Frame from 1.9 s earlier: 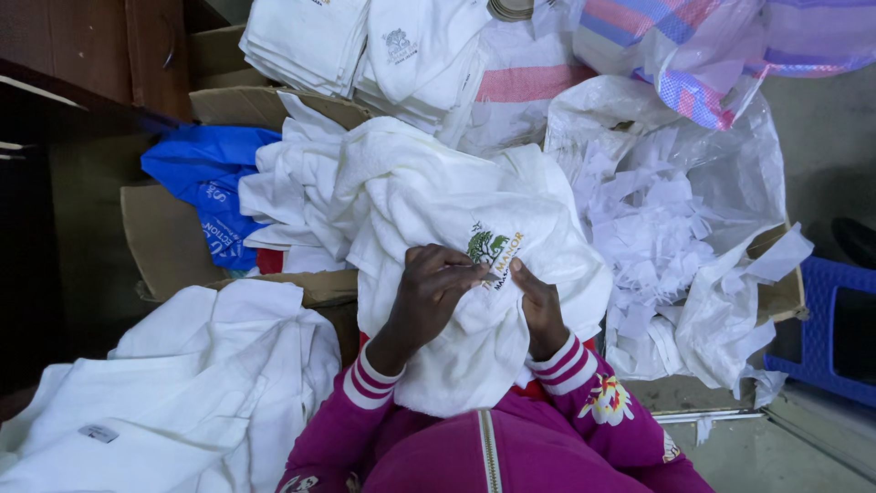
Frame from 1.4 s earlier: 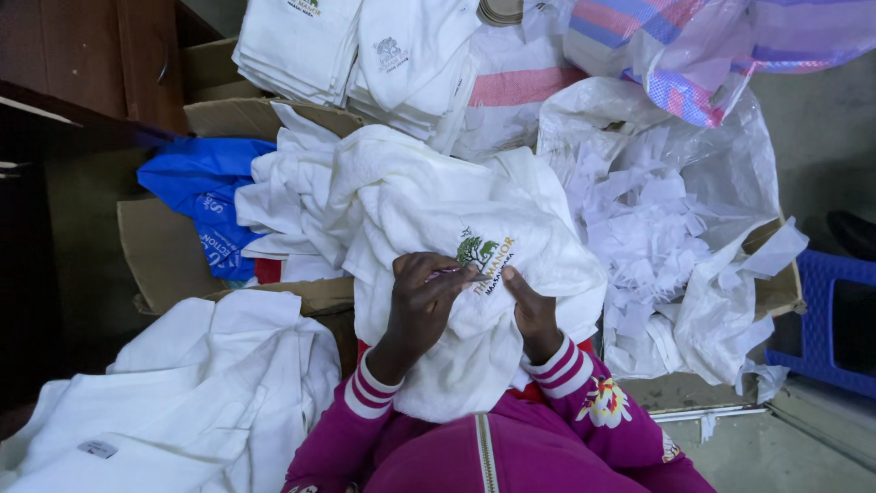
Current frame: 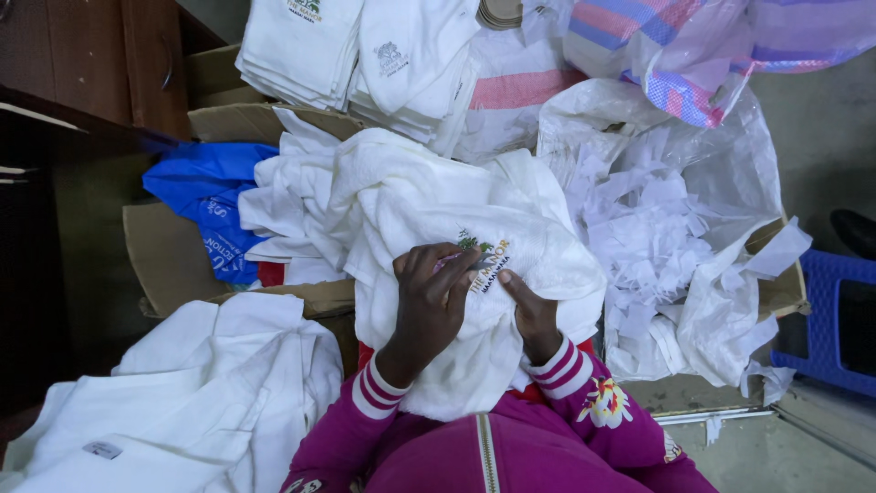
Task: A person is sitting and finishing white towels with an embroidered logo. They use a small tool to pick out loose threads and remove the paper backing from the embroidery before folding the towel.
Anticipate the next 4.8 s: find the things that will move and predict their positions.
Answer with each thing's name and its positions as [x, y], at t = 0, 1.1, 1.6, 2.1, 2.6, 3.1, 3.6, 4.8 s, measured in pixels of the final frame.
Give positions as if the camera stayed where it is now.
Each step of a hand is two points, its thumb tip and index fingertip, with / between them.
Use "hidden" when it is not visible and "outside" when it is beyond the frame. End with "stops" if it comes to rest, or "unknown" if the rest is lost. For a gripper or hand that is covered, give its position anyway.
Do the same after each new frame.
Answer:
small thread snips: [463, 257] [470, 259] [470, 257] [465, 254] [470, 253] [459, 279] [477, 274] [472, 265]
left hand: [471, 278]/[481, 258] [472, 275]/[479, 255] [476, 275]/[481, 253] [472, 269]/[483, 257] [473, 264]/[482, 253] [466, 297]/[472, 279] [481, 290]/[488, 270] [477, 280]/[491, 270]
right hand: [497, 279]/[510, 243] [493, 282]/[507, 246] [494, 285]/[505, 252] [489, 284]/[500, 251] [502, 274]/[512, 243] [511, 267]/[521, 237] [510, 277]/[521, 242] [513, 270]/[491, 257]

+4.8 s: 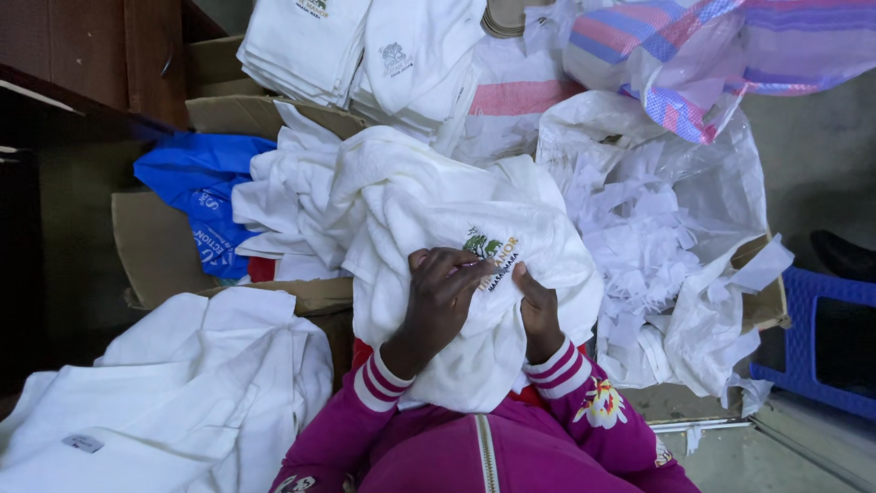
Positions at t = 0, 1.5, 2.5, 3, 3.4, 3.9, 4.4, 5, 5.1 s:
white towel with embroidered tree logo: [458, 257] [407, 231] [477, 242] [525, 253] [545, 264] [640, 245] stops
white towel with embroidered tree logo: hidden hidden [374, 135] [374, 135] [374, 135] [391, 119] [537, 189] [554, 198] [535, 204]
small thread snips: [479, 267] hidden hidden [523, 173] [531, 207] [545, 263] [566, 345] [511, 261] [472, 273]
crumpled white cloth: [285, 189] [179, 162] [352, 174] stops
left hand: [483, 283]/[498, 273] [324, 172]/[326, 156] [480, 96]/[489, 94] [520, 185]/[537, 178] [464, 167]/[475, 150] [359, 117]/[358, 118] [571, 327]/[593, 328] [519, 276]/[518, 260] [492, 275]/[489, 262]
right hand: [518, 274]/[496, 261] [529, 307]/[533, 278] [558, 328]/[548, 293] unknown

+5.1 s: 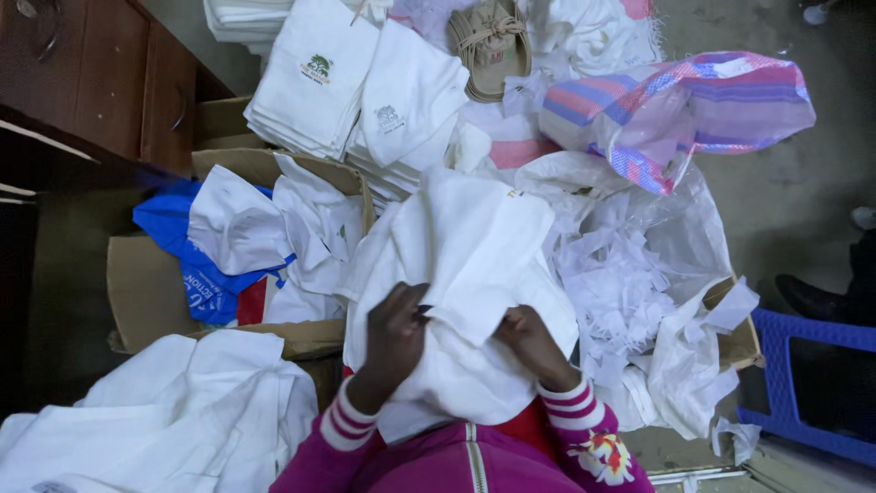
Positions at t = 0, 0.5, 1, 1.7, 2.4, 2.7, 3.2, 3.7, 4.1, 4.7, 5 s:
white towel with embroidered tree logo: [479, 253] [445, 284] [434, 301] [436, 294] [446, 288] [445, 288] [442, 293] stops
small thread snips: [419, 312] hidden hidden [472, 374] [465, 300] [469, 296] [447, 336] [433, 319] [462, 323] [472, 320] [470, 316]
left hand: [437, 315]/[435, 303] [370, 338]/[364, 331] [415, 329]/[431, 319] [474, 383]/[474, 378] [471, 320]/[472, 302] [472, 316]/[474, 301] [453, 345]/[456, 341] [449, 335]/[448, 314] [462, 347]/[464, 317] [472, 342]/[481, 320] [471, 340]/[475, 313]
right hand: [482, 331]/[475, 315] [508, 277]/[512, 282] [464, 358]/[461, 342] [471, 343]/[489, 311] [505, 301]/[499, 312] [508, 308]/[504, 317] [518, 358]/[501, 359] [497, 308]/[497, 301] [503, 314]/[504, 311] [500, 326]/[502, 321] [505, 329]/[505, 323]

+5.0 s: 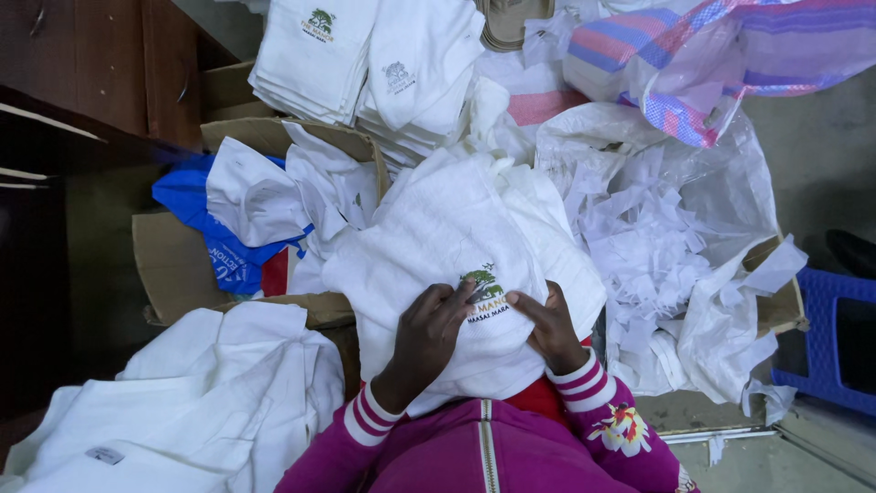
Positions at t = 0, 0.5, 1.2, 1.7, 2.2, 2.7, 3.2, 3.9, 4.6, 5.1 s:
left hand: [473, 315]/[475, 287] [475, 312]/[475, 284] [479, 311]/[477, 281] [481, 310]/[479, 278] [480, 311]/[476, 281] [488, 310]/[491, 287] [473, 306]/[470, 279] [471, 299]/[466, 269] [453, 311]/[450, 286] [453, 310]/[453, 285]
right hand: [507, 303]/[507, 296] [503, 303]/[504, 296] [501, 305]/[507, 297] [505, 304]/[519, 293] [507, 305]/[515, 288] [510, 308]/[511, 286] [516, 312]/[509, 286] [504, 345]/[498, 314] [519, 332]/[486, 293] [519, 332]/[487, 293]

